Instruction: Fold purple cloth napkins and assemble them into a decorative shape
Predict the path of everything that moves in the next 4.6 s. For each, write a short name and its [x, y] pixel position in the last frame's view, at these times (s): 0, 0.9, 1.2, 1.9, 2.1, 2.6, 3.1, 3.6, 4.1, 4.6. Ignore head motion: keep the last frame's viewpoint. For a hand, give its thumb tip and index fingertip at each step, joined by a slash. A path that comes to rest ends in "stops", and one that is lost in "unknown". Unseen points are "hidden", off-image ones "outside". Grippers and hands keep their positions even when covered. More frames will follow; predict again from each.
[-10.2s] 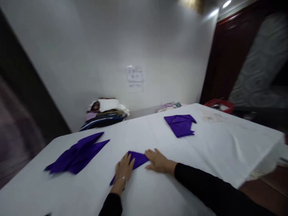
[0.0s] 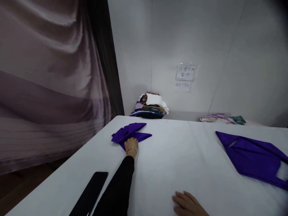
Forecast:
purple cloth napkin: [134, 137] outside outside [193, 188] [197, 190] [192, 191] [193, 189] [197, 192] [210, 211] outside
left hand: [138, 141]/[138, 142] [183, 195]/[182, 178] [176, 186]/[175, 170] [164, 147]/[163, 146] [169, 168]/[167, 163] [163, 169]/[163, 172] [205, 209]/[205, 213] [205, 212]/outside [193, 188]/[189, 187] [195, 190]/[191, 183]
right hand: outside/[174, 209] [201, 190]/[197, 184] [206, 191]/[200, 183] [207, 164]/[202, 158] [214, 185]/[210, 169] [217, 184]/[214, 175] [221, 183]/[215, 175] [222, 189]/[219, 171] [217, 199]/[212, 176] [232, 192]/[224, 185]

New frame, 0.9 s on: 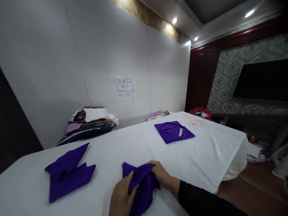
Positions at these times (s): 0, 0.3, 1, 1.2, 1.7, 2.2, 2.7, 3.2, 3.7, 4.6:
purple cloth napkin: [142, 185] [143, 186] [137, 171] [141, 172] [140, 175] [138, 172] [140, 172] [145, 175] [150, 172] [144, 178]
left hand: [135, 184]/[133, 173] [131, 184]/[129, 172] [111, 157]/[111, 157] [122, 173]/[121, 172] [118, 180]/[119, 183] [152, 181]/[153, 184] [152, 183]/[155, 186] [139, 173]/[138, 175] [133, 170]/[132, 168] [91, 148]/[92, 144]
right hand: [146, 170]/[144, 168] [148, 168]/[145, 167] [148, 150]/[145, 148] [155, 161]/[152, 153] [156, 160]/[155, 155] [156, 156]/[155, 155] [157, 160]/[156, 151] [155, 168]/[152, 156] [159, 157]/[156, 156] [162, 129]/[159, 129]

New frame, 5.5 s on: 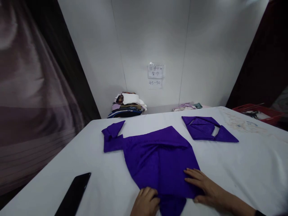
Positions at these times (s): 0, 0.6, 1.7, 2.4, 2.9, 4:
purple cloth napkin: [160, 164] [158, 155] [160, 159] [160, 157] [158, 151] [160, 151]
left hand: [161, 206]/[160, 202] [125, 173]/[127, 171] [123, 180]/[129, 168] [128, 162]/[126, 166] unknown
right hand: [198, 200]/[186, 180] [206, 163]/[199, 162] [211, 163]/[204, 161] [196, 142]/[194, 142] [183, 137]/[184, 132] [189, 147]/[187, 141]

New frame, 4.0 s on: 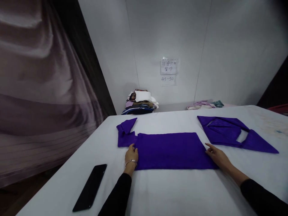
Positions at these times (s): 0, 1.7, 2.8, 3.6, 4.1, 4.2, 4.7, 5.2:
purple cloth napkin: [171, 151] [172, 166] [178, 168] [172, 167] [172, 166] [172, 166] [169, 165] [170, 164]
right hand: [206, 151]/[203, 144] [228, 183]/[214, 176] [205, 160]/[202, 151] [204, 161]/[201, 154] [189, 166]/[186, 153] [179, 170]/[176, 155] [195, 153]/[197, 145] [180, 153]/[179, 143]

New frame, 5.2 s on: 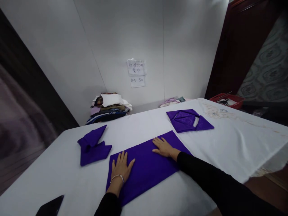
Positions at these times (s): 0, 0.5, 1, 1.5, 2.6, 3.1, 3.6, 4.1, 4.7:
purple cloth napkin: [146, 164] [147, 164] [148, 164] [154, 162] [146, 155] [146, 155] [147, 156] stops
left hand: [134, 160]/[127, 153] [140, 165]/[134, 156] [114, 180]/[108, 172] [115, 159]/[111, 157] [142, 168]/[137, 158] [131, 173]/[123, 164] [117, 176]/[110, 168] [136, 151]/[130, 146] [119, 154]/[111, 150]
right hand: [153, 150]/[153, 141] [149, 176]/[147, 158] [186, 153]/[185, 144] [173, 137]/[168, 134] [151, 167]/[149, 155] [171, 153]/[170, 143] [172, 152]/[171, 143] [142, 151]/[142, 141] [151, 143]/[153, 135]

